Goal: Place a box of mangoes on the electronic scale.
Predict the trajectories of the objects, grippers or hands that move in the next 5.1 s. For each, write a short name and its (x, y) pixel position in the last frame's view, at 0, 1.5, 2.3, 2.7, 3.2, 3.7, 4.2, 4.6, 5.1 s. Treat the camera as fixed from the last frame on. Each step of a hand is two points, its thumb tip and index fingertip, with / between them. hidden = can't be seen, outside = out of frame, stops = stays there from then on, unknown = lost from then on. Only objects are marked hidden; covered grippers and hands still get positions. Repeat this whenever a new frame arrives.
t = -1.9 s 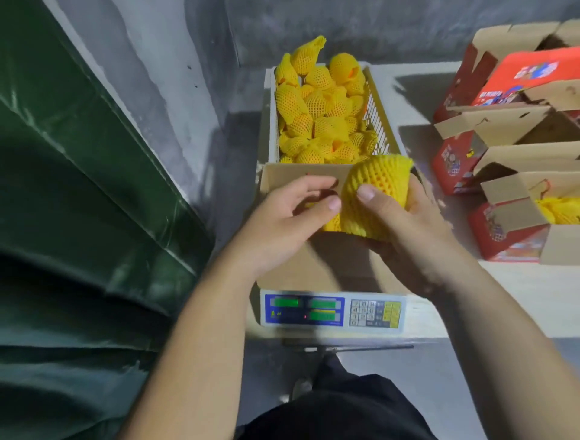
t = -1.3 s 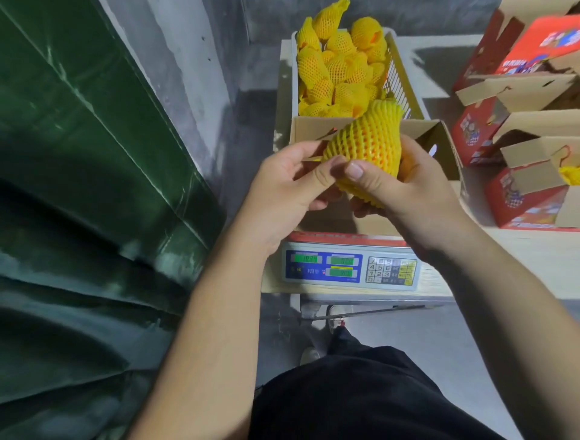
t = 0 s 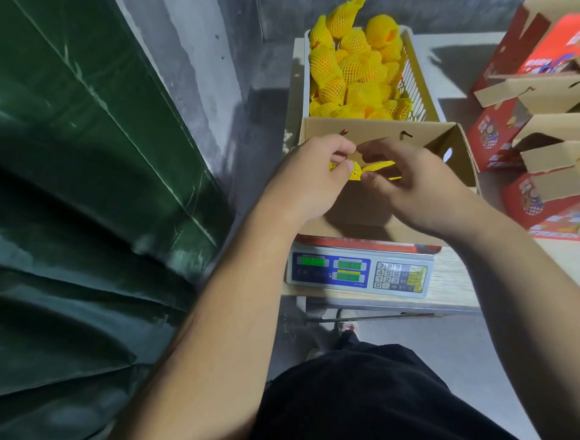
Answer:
mango in yellow foam net: hidden (337, 131) (375, 42) (366, 154) (383, 158) (400, 161) (417, 165) stops
mango in yellow foam net: hidden (357, 154) (396, 95) (447, 144) (386, 154) (367, 165) (350, 182) (325, 148) hidden
left hand: (348, 159)/(354, 145) (359, 133)/(343, 111) (435, 19)/(397, 12) (417, 100)/(373, 104) (404, 177)/(385, 132) (331, 163)/(342, 147) (327, 152)/(317, 137) (313, 158)/(321, 155) (323, 162)/(327, 152)
right hand: (365, 174)/(358, 151) (374, 136)/(372, 127) (421, 59)/(417, 37) (476, 90)/(474, 80) (387, 159)/(402, 128) (338, 172)/(364, 151) (322, 200)/(338, 168) (316, 151)/(330, 112) (331, 170)/(317, 152)

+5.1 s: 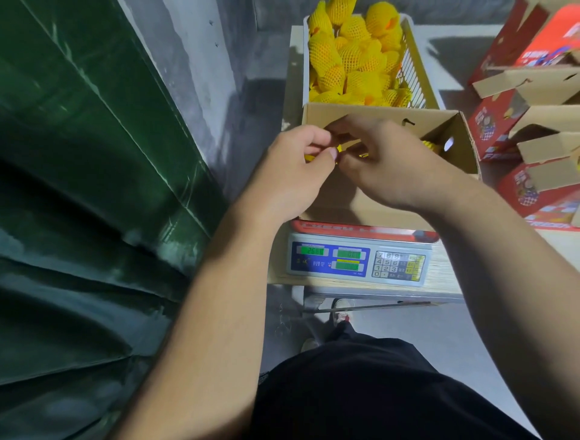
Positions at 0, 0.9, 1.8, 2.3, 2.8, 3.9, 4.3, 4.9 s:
mango in yellow foam net: hidden hidden hidden (359, 114) (358, 101) (373, 152) stops
mango in yellow foam net: hidden hidden hidden (383, 104) (426, 106) (432, 132) (378, 120) (362, 125)
left hand: (330, 146)/(334, 136) (379, 84)/(383, 86) (360, 124)/(368, 118) (385, 110)/(371, 92) (387, 59)/(374, 47) (399, 126)/(392, 98) (364, 152)/(354, 120) (328, 152)/(322, 142)
right hand: (338, 154)/(324, 136) (379, 95)/(371, 88) (397, 132)/(381, 110) (389, 104)/(392, 90) (429, 54)/(445, 69) (433, 84)/(432, 93) (354, 121)/(374, 98) (365, 123)/(389, 99)

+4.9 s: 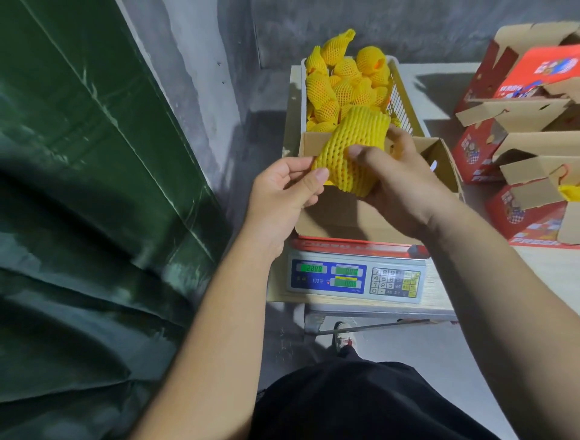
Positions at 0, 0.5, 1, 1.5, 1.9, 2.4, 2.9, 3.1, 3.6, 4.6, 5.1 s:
mango in yellow foam net: (352, 151) (392, 173) (420, 184) stops
mango in yellow foam net: (319, 89) (319, 89) (319, 89) (319, 89) (319, 89) (319, 89) (325, 94) (328, 95) (331, 114) (322, 86) (335, 150)
mango in yellow foam net: hidden hidden hidden hidden hidden hidden hidden hidden (350, 116) (333, 110) (373, 70)
left hand: (320, 173)/(315, 166) (321, 172)/(330, 165) (323, 178)/(330, 171) (328, 170)/(337, 162) (367, 115)/(376, 109) (356, 128)/(348, 118) (336, 93)/(317, 78) (338, 95)/(321, 82) (341, 130)/(329, 108) (340, 86)/(322, 74) (339, 129)/(334, 116)
right hand: (351, 149)/(373, 129) (366, 174)/(380, 146) (334, 181)/(333, 153) (337, 173)/(332, 155) (397, 118)/(385, 111) (389, 136)/(383, 123) (377, 130)/(367, 96) (372, 131)/(361, 93) (354, 122)/(347, 100) (339, 119)/(334, 98) (370, 64)/(366, 69)

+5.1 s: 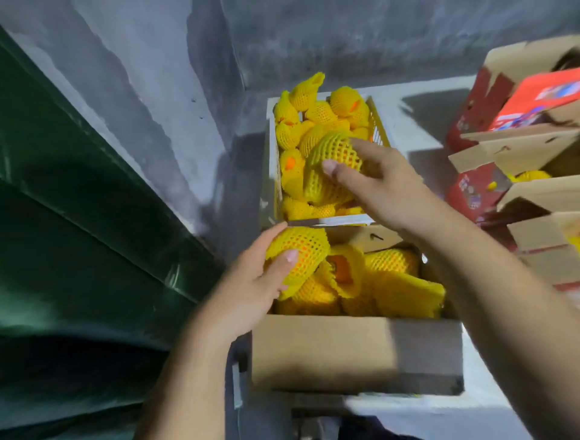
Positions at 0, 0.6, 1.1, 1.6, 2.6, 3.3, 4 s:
mango in yellow foam net: (297, 257) (314, 289) stops
mango in yellow foam net: (331, 169) (300, 250) (293, 272) (276, 292) (286, 316) (379, 231) (393, 240)
left hand: (294, 248)/(290, 219) (293, 323)/(271, 249) (279, 377)/(263, 273) (239, 380)/(243, 300) (253, 382)/(257, 323) (277, 325)/(276, 289) (272, 330)/(283, 331)
right hand: (325, 164)/(322, 165) (308, 273)/(283, 269) (296, 314)/(267, 305) (250, 361)/(243, 332) (271, 331)/(268, 306) (350, 251)/(379, 220) (286, 343)/(269, 303)

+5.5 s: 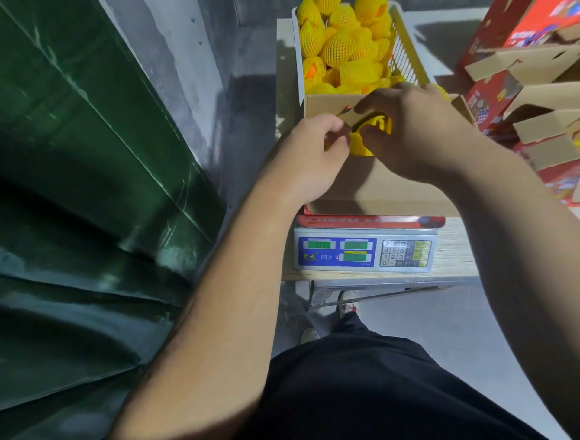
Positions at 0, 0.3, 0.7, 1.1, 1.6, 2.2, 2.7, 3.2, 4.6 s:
mango in yellow foam net: hidden hidden hidden hidden hidden (343, 99) (340, 90) (356, 50) (349, 113)
mango in yellow foam net: hidden hidden hidden hidden hidden hidden (354, 112) (399, 35) (378, 164)
left hand: (345, 134)/(351, 132) (343, 129)/(348, 133) (353, 115)/(359, 123) (385, 70)/(390, 67) (366, 87)/(336, 71) (329, 110)/(326, 88) (341, 100)/(322, 81) (379, 62)/(342, 31) (366, 136)/(375, 116)
right hand: (366, 127)/(358, 107) (362, 126)/(348, 111) (370, 119)/(353, 109) (413, 53)/(399, 42) (377, 102)/(373, 57) (363, 117)/(344, 81) (362, 124)/(347, 82) (399, 60)/(393, 15) (375, 123)/(376, 124)

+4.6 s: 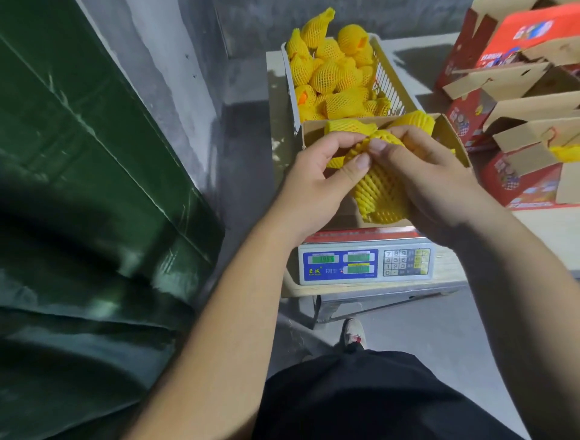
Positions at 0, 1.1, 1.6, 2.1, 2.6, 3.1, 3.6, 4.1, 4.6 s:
mango in yellow foam net: (349, 130) (349, 130) (349, 130) (349, 130) (359, 144) (443, 45) (377, 107) (375, 147) (391, 139)
mango in yellow foam net: (378, 180) (399, 143) (359, 172) (352, 167) (341, 102) (384, 114) hidden hidden hidden
left hand: (365, 156)/(372, 138) (336, 173)/(329, 141) (364, 189)/(345, 158) (367, 185)/(357, 152) (363, 96)/(335, 98) (367, 77)/(360, 71) (372, 119)/(364, 115) (373, 163)/(370, 146) (380, 151)/(378, 127)
right hand: (372, 145)/(373, 145) (393, 105)/(402, 107) (366, 138)/(359, 143) (363, 124)/(355, 114) (367, 144)/(354, 114) (430, 68)/(440, 36) (369, 140)/(359, 96) (354, 186)/(366, 116) (367, 166)/(378, 128)

